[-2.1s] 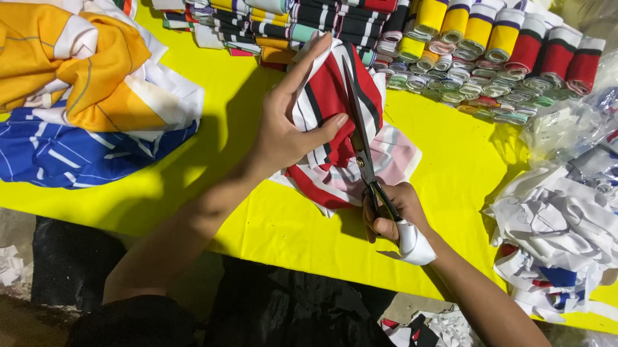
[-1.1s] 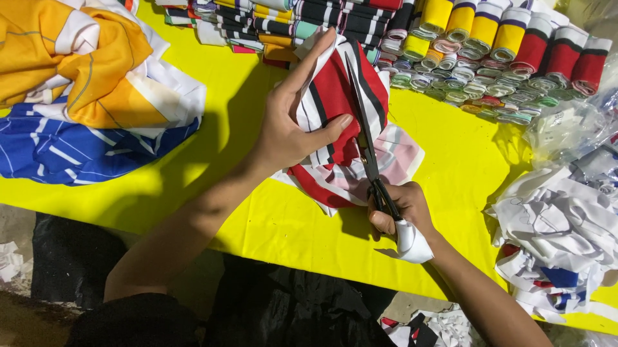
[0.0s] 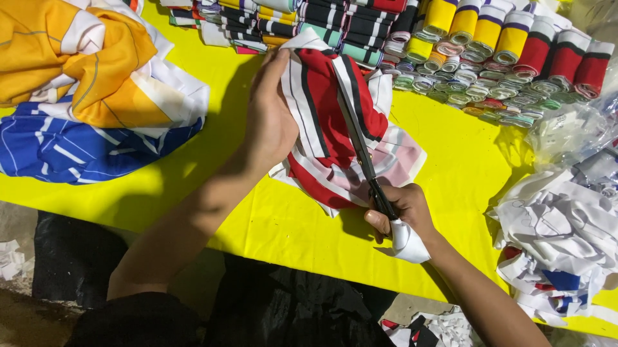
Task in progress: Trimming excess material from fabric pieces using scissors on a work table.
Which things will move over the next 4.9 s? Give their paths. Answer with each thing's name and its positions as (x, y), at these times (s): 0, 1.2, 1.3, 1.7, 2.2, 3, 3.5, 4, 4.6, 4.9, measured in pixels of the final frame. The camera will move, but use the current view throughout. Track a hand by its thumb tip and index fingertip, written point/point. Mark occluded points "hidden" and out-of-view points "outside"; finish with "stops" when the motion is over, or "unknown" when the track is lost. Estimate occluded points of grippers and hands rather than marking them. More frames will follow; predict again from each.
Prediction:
large black tailor scissors: (365, 162) (373, 162) (373, 162) (375, 162) (373, 161) (373, 161) (376, 159) (377, 160) (369, 165) (371, 166)
red fabric with black and white stripes: (334, 116) (339, 116) (341, 116) (344, 113) (342, 112) (343, 112) (347, 113) (348, 114) (335, 122) (340, 125)
left hand: (285, 55)/(296, 44) (342, 93)/(318, 37) (347, 101)/(323, 41) (355, 111)/(335, 52) (354, 110)/(332, 47) (357, 113)/(332, 46) (361, 120)/(335, 46) (361, 123)/(338, 47) (336, 90)/(305, 32) (346, 104)/(325, 44)
right hand: (365, 213)/(368, 213) (382, 224)/(375, 225) (384, 224)/(376, 224) (383, 223)/(375, 222) (380, 222)/(373, 222) (373, 212)/(374, 220) (380, 215)/(379, 220) (378, 212)/(377, 217) (374, 220)/(374, 223) (379, 224)/(377, 224)

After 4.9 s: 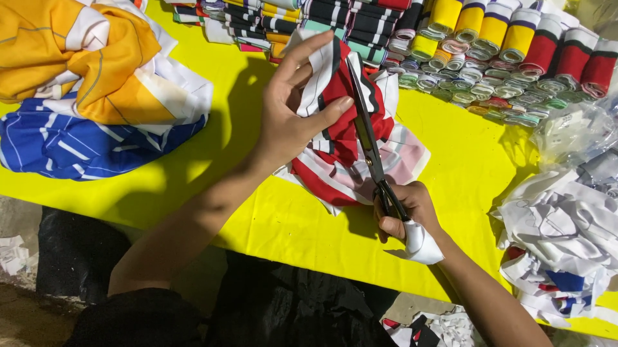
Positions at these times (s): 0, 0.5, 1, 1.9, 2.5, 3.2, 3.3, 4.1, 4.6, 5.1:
left hand: (349, 101)/(328, 39) (352, 108)/(333, 40) (354, 108)/(333, 39) (296, 62)/(288, 43) (348, 101)/(330, 38) (349, 107)/(335, 40) (351, 108)/(335, 41) (356, 115)/(339, 41) stops

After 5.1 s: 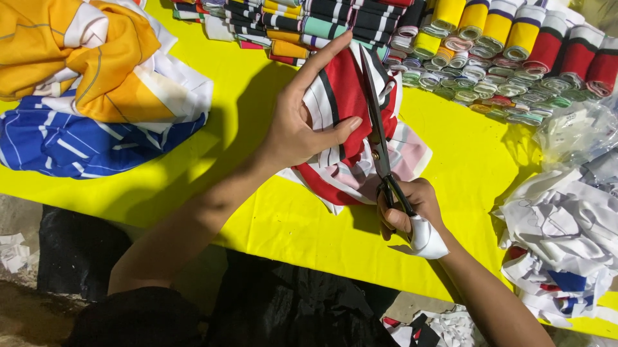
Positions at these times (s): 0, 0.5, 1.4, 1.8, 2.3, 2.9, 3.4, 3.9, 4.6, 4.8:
left hand: (359, 117)/(346, 37) (359, 118)/(346, 38) (346, 98)/(330, 37) (350, 102)/(334, 40) (352, 102)/(333, 38) (356, 108)/(333, 38) (347, 91)/(331, 39) (352, 104)/(332, 39) (356, 112)/(335, 41) (356, 114)/(338, 42)
right hand: (388, 215)/(381, 217) (387, 213)/(382, 218) (386, 221)/(382, 222) (383, 220)/(378, 219) (374, 214)/(375, 215) (377, 215)/(377, 216) (375, 216)/(376, 219) (379, 217)/(378, 220) stops

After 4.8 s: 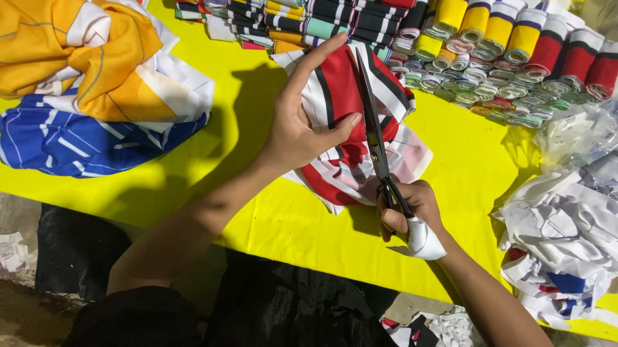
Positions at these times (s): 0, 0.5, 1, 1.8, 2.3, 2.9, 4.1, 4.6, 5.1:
red fabric with black and white stripes: (351, 108) (347, 115) (348, 121) (349, 112) (352, 123) (348, 123) (349, 112) (350, 120) (344, 117)
left hand: (357, 114)/(340, 41) (342, 89)/(338, 47) (349, 101)/(318, 30) (355, 112)/(323, 35) (353, 107)/(327, 35) (350, 102)/(312, 23) (355, 115)/(325, 31) (342, 101)/(329, 38) (340, 84)/(284, 7)

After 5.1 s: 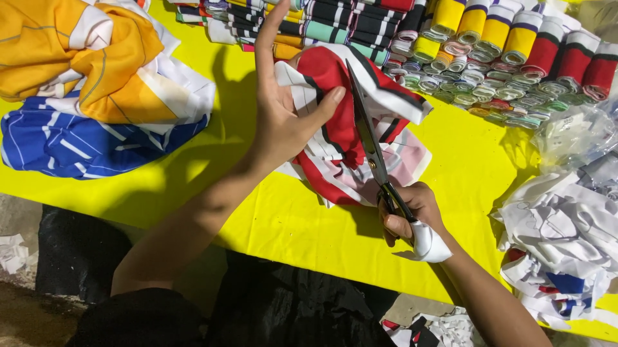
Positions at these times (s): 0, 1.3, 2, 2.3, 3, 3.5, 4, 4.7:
left hand: (340, 85)/(285, 10) (355, 116)/(333, 33) (343, 90)/(325, 38) (348, 103)/(331, 36) (354, 113)/(333, 36) (353, 116)/(333, 34) (359, 123)/(340, 41) (363, 129)/(346, 46)

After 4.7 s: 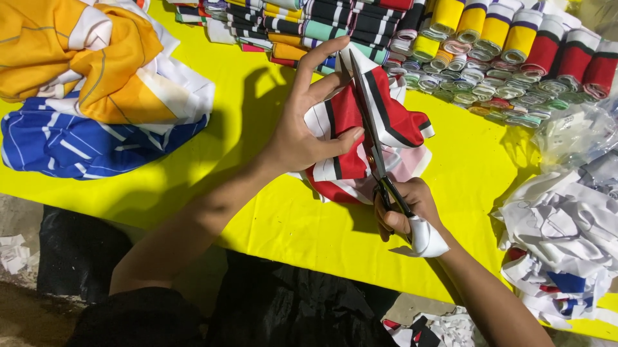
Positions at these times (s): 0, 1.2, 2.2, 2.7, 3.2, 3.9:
large black tailor scissors: (376, 160) (407, 159) (396, 145) (391, 145) (389, 141) (394, 154)
red fabric with black and white stripes: (353, 120) (346, 128) (341, 130) (341, 135) (347, 109) (358, 127)
left hand: (362, 128)/(344, 46) (327, 74)/(323, 75) (310, 57)/(316, 55) (323, 135)/(325, 122) (325, 79)/(348, 83) (350, 115)/(354, 127)
right hand: (386, 217)/(378, 217) (418, 225)/(398, 214) (399, 201)/(393, 204) (385, 191)/(403, 190) (409, 187)/(415, 162) (396, 114)/(385, 121)

